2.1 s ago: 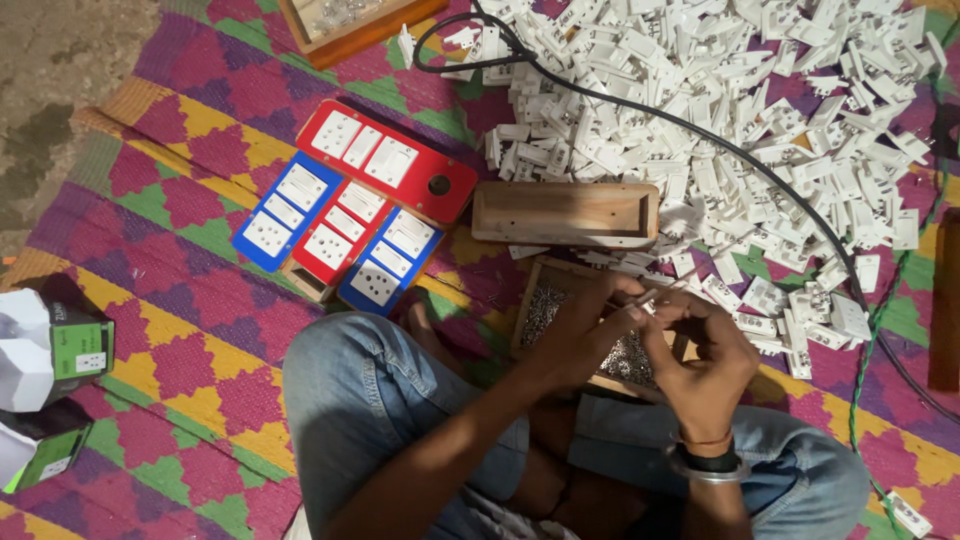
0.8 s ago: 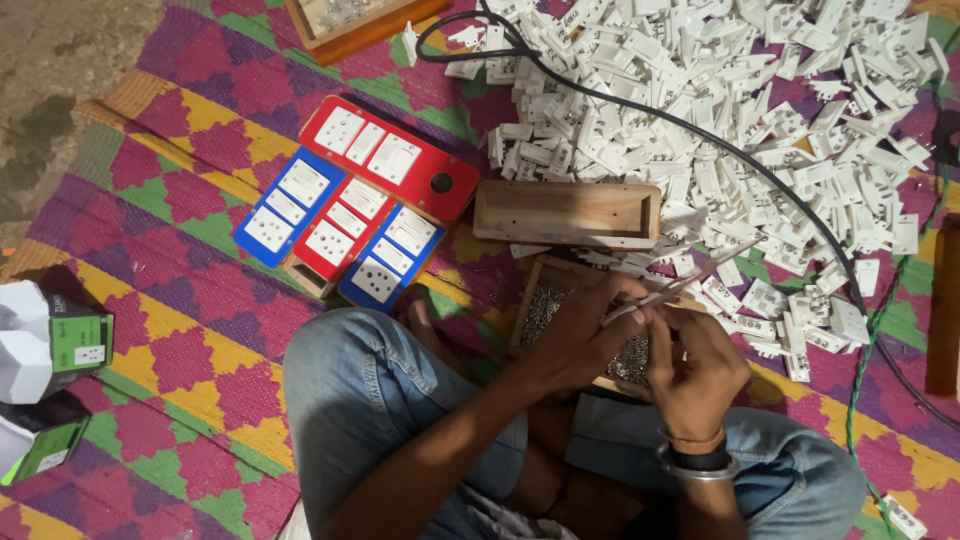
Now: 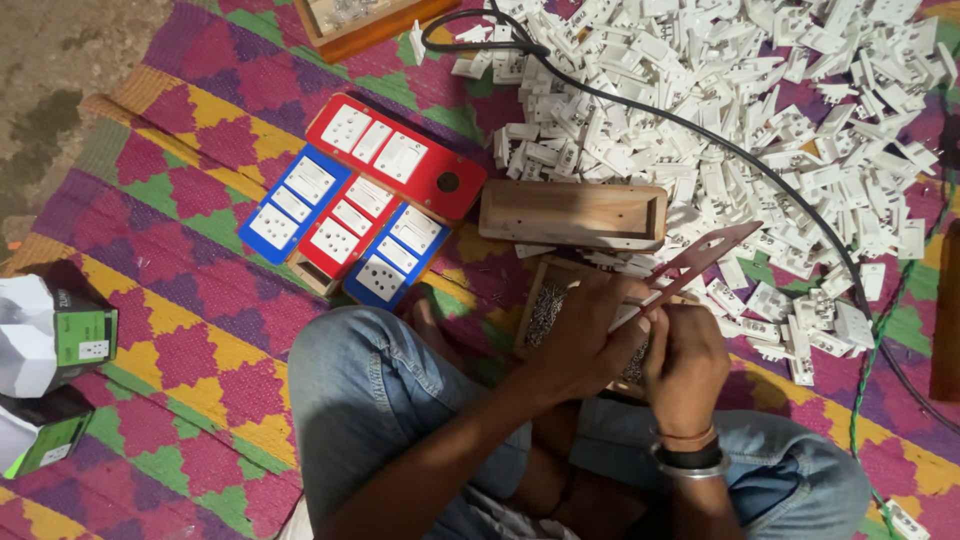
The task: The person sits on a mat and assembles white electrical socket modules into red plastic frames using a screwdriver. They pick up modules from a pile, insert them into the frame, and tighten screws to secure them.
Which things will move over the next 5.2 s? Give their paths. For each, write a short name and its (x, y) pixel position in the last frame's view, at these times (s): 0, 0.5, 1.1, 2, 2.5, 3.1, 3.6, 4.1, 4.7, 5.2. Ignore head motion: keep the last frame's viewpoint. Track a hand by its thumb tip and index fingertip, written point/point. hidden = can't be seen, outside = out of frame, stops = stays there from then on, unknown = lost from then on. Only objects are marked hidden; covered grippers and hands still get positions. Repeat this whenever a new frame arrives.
left hand: (643, 322)/(650, 299) (642, 325)/(646, 309) (646, 323)/(646, 302) (619, 292)/(628, 278) (637, 311)/(643, 298) (638, 312)/(643, 298) (633, 306)/(641, 294) (638, 307)/(644, 298) stops
right hand: (660, 310)/(662, 311) (661, 319)/(674, 313) (661, 310)/(666, 307) (675, 326)/(679, 311) (665, 321)/(663, 312) (664, 317)/(664, 309) (657, 310)/(666, 302) stops

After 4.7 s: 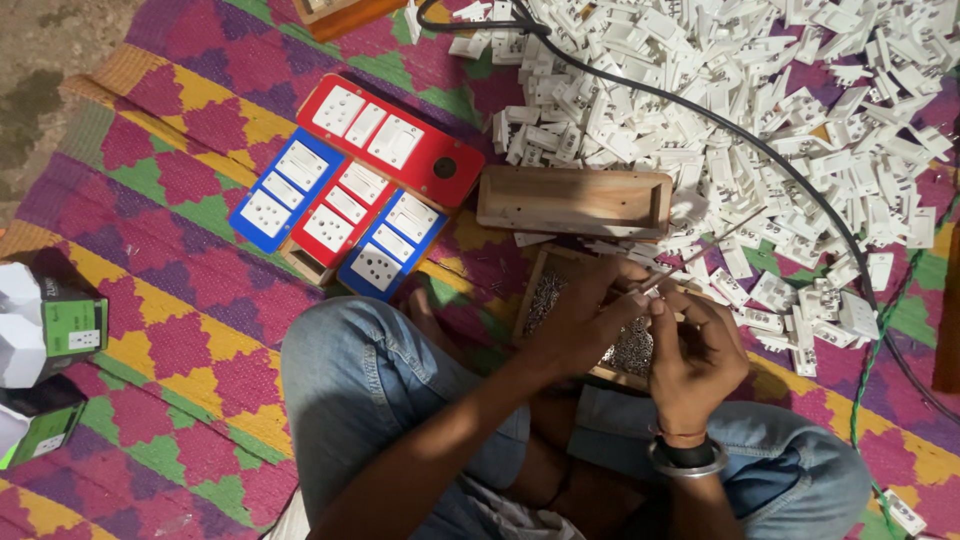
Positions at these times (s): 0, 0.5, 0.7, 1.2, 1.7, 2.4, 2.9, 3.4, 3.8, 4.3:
red plastic switchboard frame: (675, 270) (676, 272) (675, 271) (679, 272) (682, 273) (690, 280) (695, 282) (678, 278) (604, 237) (612, 250)
left hand: (642, 298)/(649, 285) (646, 304)/(651, 287) (649, 303)/(651, 287) (647, 307)/(650, 284) (651, 310)/(653, 286) (654, 309)/(660, 294) (656, 314)/(661, 297) (644, 345)/(638, 252) (569, 283)/(570, 204) (572, 285)/(585, 211)
right hand: (661, 302)/(673, 292) (661, 299)/(675, 290) (659, 298)/(673, 289) (666, 300)/(675, 291) (669, 301)/(671, 300) (688, 297)/(692, 301) (677, 304)/(690, 315) (695, 299)/(680, 297) (738, 294)/(749, 294) (760, 261)/(765, 257)

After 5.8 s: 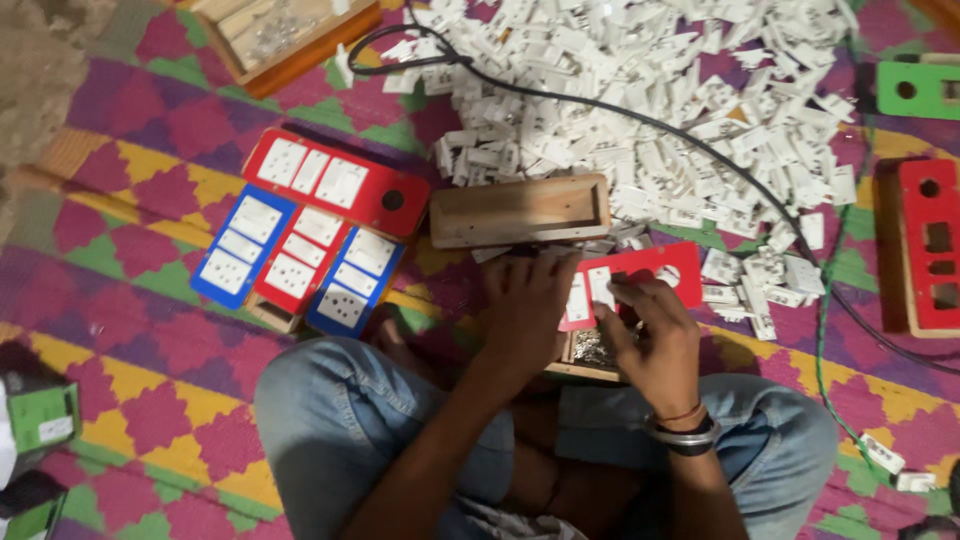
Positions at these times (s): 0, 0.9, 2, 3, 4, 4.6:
red plastic switchboard frame: (594, 293) (557, 259) (589, 281) (582, 283) (555, 256) (564, 267)
white switch module: (602, 288) (567, 253) (596, 277) (594, 281) (564, 253) (575, 264)
white switch module: hidden (685, 273) (618, 269) (614, 270) (583, 246) (593, 257)
left hand: (560, 326)/(574, 253) (527, 295)/(527, 222) (554, 307)/(563, 241) (551, 311)/(562, 243) (532, 284)/(526, 221) (531, 295)/(540, 233)
right hand: (603, 313)/(615, 292) (682, 291)/(695, 253) (627, 278)/(631, 285) (617, 283)/(621, 262) (564, 328)/(552, 316) (630, 296)/(617, 278)

